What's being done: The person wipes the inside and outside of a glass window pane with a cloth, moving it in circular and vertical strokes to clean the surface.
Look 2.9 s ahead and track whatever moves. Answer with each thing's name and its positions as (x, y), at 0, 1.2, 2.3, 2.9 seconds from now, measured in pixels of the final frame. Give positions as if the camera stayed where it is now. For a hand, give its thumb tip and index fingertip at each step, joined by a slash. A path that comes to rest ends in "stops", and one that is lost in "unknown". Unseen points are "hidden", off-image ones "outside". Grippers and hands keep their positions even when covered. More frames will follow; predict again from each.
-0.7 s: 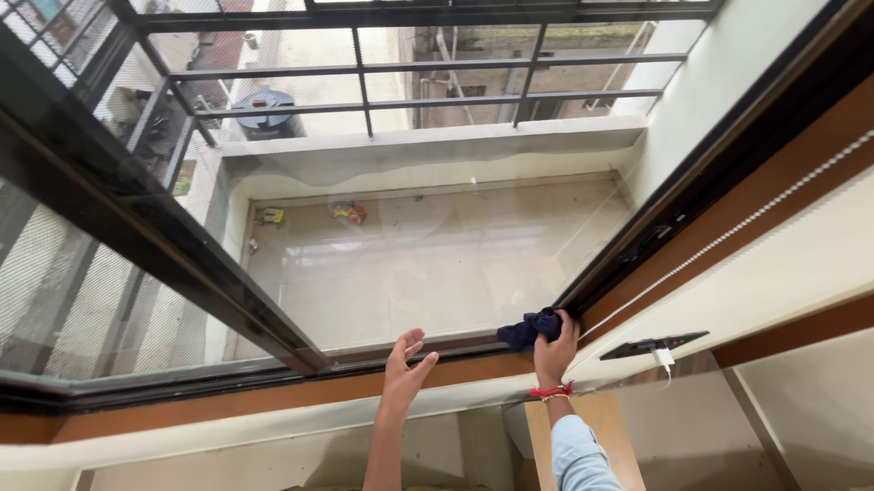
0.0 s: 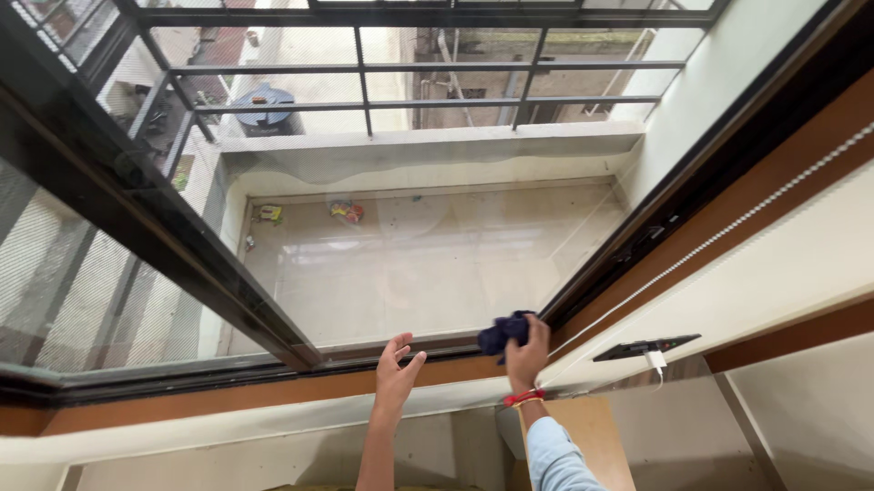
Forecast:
dark navy cloth: (505, 333) (495, 337) (457, 344) (452, 349)
left hand: (424, 353)/(411, 333) (401, 354)/(389, 339) (383, 366)/(368, 349) (374, 368)/(358, 352)
right hand: (516, 337)/(527, 316) (504, 334)/(516, 318) (463, 344)/(474, 324) (460, 343)/(471, 331)

